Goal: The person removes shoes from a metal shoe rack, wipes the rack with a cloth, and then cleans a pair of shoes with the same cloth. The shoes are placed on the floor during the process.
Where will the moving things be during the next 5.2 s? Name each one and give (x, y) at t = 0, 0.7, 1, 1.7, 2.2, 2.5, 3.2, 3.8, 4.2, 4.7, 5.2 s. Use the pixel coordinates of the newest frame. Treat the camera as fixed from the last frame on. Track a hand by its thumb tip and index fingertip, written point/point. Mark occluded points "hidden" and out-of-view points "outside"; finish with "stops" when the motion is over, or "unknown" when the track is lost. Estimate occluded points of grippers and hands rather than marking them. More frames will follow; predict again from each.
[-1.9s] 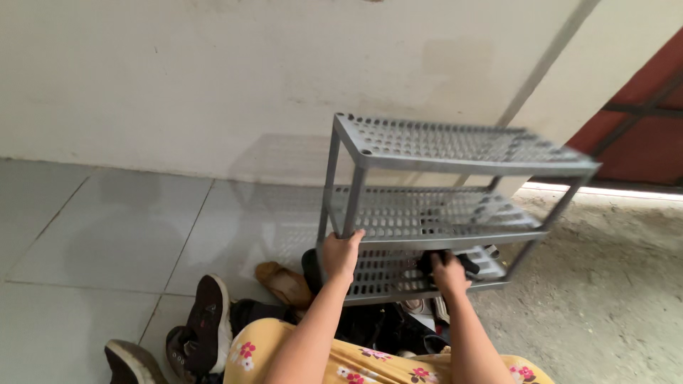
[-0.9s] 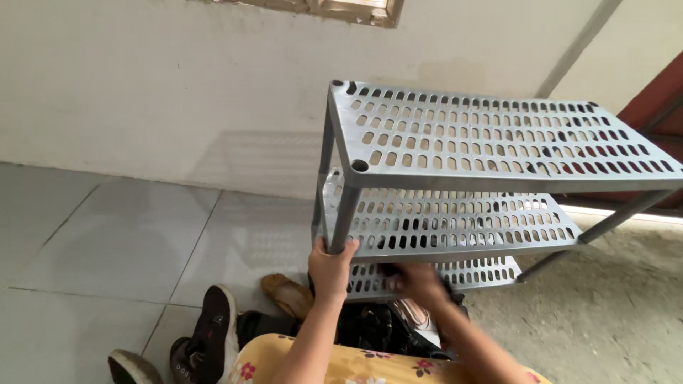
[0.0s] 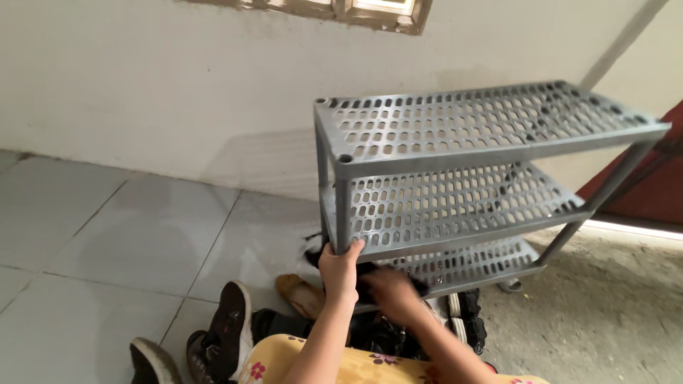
gray three-tier shoe rack: (459, 192) (449, 188) (453, 182) (341, 158) (337, 171) (338, 172) (347, 187) stops
black cloth: (379, 277) (422, 277) (441, 268) (486, 253) (441, 250) (435, 250) (445, 244) (428, 245) (401, 242) (426, 251) (463, 261)
dark Fila sneaker with white sole: (229, 327) (229, 327) (229, 327) (229, 327) (229, 327) (229, 327) (229, 327) (229, 327) (244, 300) (278, 277) (347, 286)
left hand: (359, 240)/(352, 239) (346, 243)/(338, 243) (344, 244)/(337, 243) (276, 210)/(267, 215) (287, 211)/(276, 210) (280, 212)/(264, 212) (327, 254)/(316, 250) (296, 235)/(295, 235) (222, 305)/(220, 314) (278, 276)/(277, 268) (355, 308)/(355, 305)
right hand: (376, 291)/(367, 275) (430, 258)/(440, 248) (438, 258)/(448, 241) (502, 244)/(498, 233) (458, 241)/(455, 230) (452, 243)/(448, 231) (461, 244)/(458, 231) (443, 241)/(439, 232) (417, 239)/(414, 227) (440, 242)/(437, 230) (479, 257)/(476, 242)

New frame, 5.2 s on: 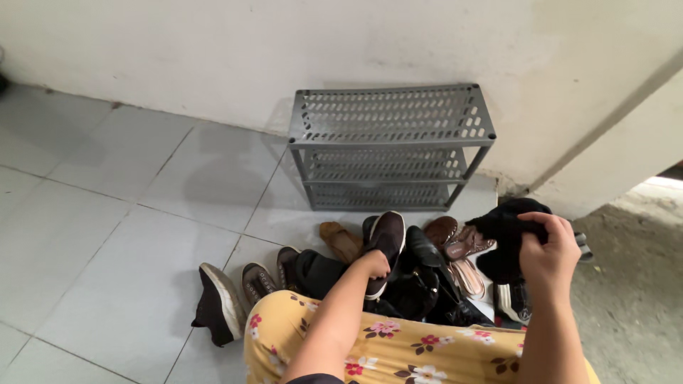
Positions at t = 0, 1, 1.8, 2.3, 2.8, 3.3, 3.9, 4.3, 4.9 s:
black cloth: (508, 235) (482, 232) (433, 275) (426, 261) (429, 279) (416, 260) (418, 275) (418, 286) (444, 283)
dark Fila sneaker with white sole: (385, 247) (369, 246) (385, 213) (385, 216) (335, 202) (379, 209) (400, 210) (394, 214) (360, 213)
dark sock with tan patch: hidden hidden (416, 245) (428, 219) (414, 244) hidden hidden hidden hidden
left hand: (390, 270)/(390, 268) (358, 261)/(356, 234) (385, 208)/(388, 205) (376, 216)/(381, 210) (330, 202)/(327, 196) (363, 220)/(361, 212) (377, 228)/(379, 216) (370, 224)/(382, 218) (336, 207)/(331, 202)
right hand: (530, 231)/(528, 214) (501, 231)/(497, 215) (428, 234)/(442, 241) (447, 230)/(446, 230) (421, 248)/(424, 238) (423, 228)/(427, 225) (419, 239)/(420, 222) (415, 250)/(412, 238) (439, 244)/(445, 230)

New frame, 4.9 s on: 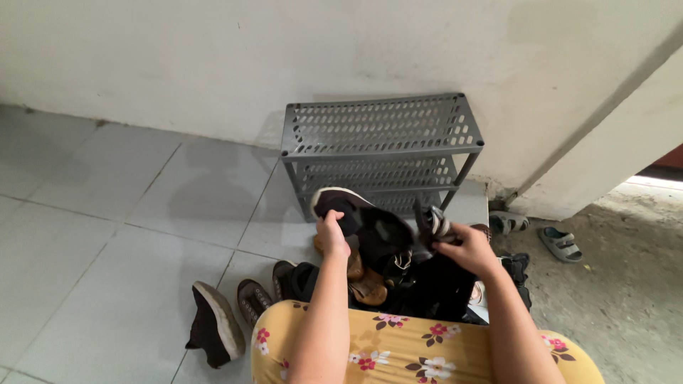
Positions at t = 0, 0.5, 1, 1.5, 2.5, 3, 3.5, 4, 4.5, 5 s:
black cloth: (443, 283) (424, 302) (467, 257) (461, 272) (465, 271) (480, 249) (431, 220) (468, 219) (463, 214) (561, 224)
dark Fila sneaker with white sole: (361, 219) (342, 212) (377, 206) (413, 205) (414, 215) (425, 226) (463, 226) (422, 236) (426, 236) (446, 214)
gray striped sock: (431, 224) (418, 263) (422, 273) stops
left hand: (337, 213)/(332, 209) (336, 211)/(333, 209) (352, 212)/(358, 207) (400, 232)/(401, 218) (400, 213)/(399, 212) (382, 237)/(382, 223) (395, 248)/(398, 226) (391, 254)/(395, 232) (393, 252)/(399, 227) (393, 234)/(405, 232)
right hand: (437, 246)/(442, 232) (437, 279)/(420, 272) (466, 229)/(471, 218) (459, 243)/(464, 240) (462, 242)/(463, 230) (474, 225)/(485, 210) (411, 235)/(410, 218) (437, 215)/(436, 208) (477, 204)/(478, 195) (587, 218)/(581, 199)

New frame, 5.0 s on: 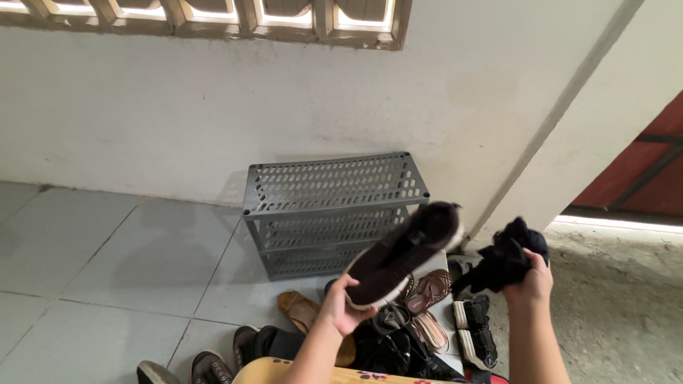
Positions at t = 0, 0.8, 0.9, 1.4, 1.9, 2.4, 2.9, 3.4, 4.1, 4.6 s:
black cloth: (506, 258) (394, 276) (406, 268) (425, 264) (447, 246) (374, 271) (399, 269) (448, 273) (399, 276) (421, 280)
dark Fila sneaker with white sole: (406, 256) (391, 241) (395, 248) (381, 260) (371, 261) (419, 272) (390, 288) (396, 293) (420, 276) (391, 286)
left hand: (357, 279)/(369, 275) (356, 277)/(351, 257) (361, 282)/(355, 258) (356, 287)/(343, 265) (349, 285)/(339, 266) (364, 287)/(368, 285) (369, 306)/(374, 276) (359, 312)/(368, 278) (365, 289)/(364, 271) (373, 299)/(374, 273)
right hand: (525, 252)/(518, 234) (382, 293)/(384, 271) (392, 281)/(397, 259) (431, 245)/(436, 236) (459, 236)/(467, 235) (373, 280)/(369, 258) (396, 259)/(402, 253) (457, 238)/(466, 241) (381, 282)/(392, 278) (403, 274)/(413, 268)

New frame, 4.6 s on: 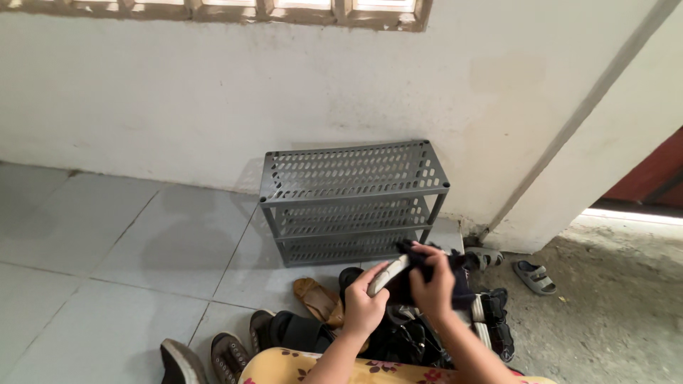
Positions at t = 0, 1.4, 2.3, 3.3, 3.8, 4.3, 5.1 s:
black cloth: (435, 272) (485, 227) (443, 257) (416, 271) (479, 252) (428, 256) (427, 250)
dark Fila sneaker with white sole: (403, 277) (388, 269) (401, 272) (392, 284) (410, 278) (397, 278) (400, 278)
left hand: (384, 289)/(386, 264) (362, 274)/(358, 256) (376, 291)/(384, 260) (383, 296)/(385, 270) (376, 291)/(378, 263) (377, 292)/(382, 265) (377, 296)/(383, 266)
right hand: (416, 265)/(427, 260) (542, 228)/(534, 217) (433, 250)/(435, 238) (406, 269)/(403, 257) (485, 239)/(506, 231) (415, 253)/(411, 238) (428, 254)/(428, 241)

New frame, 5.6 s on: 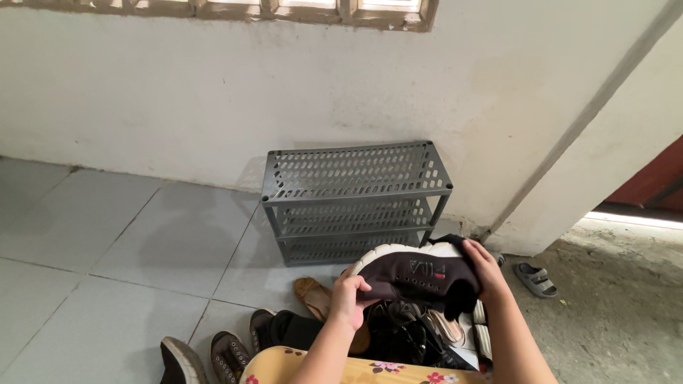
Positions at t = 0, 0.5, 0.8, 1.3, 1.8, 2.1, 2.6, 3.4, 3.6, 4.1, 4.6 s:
black cloth: (461, 279) (486, 258) (490, 262) (453, 265) (421, 267) (443, 255) (430, 256) (423, 261) (444, 259) (428, 262) (451, 252)
dark Fila sneaker with white sole: (414, 276) (428, 275) (410, 268) (404, 278) (431, 249) (413, 274) (394, 262) (428, 243) (395, 269) (438, 239) (403, 265)
left hand: (364, 285)/(368, 261) (380, 285)/(389, 270) (373, 277)/(379, 265) (393, 301)/(396, 266) (386, 284)/(392, 272) (394, 303)/(397, 265) (384, 284)/(381, 256) (385, 284)/(388, 259) (381, 291)/(387, 257) (386, 285)/(390, 256) (375, 284)/(378, 255)
right hand: (468, 243)/(460, 241) (502, 238)/(484, 241) (510, 231)/(511, 233) (408, 250)/(413, 240) (383, 282)/(385, 269) (439, 239)/(446, 233) (417, 251)/(424, 241) (389, 266)/(382, 256) (413, 248)/(410, 233) (392, 262)/(384, 250) (467, 238)/(466, 234)

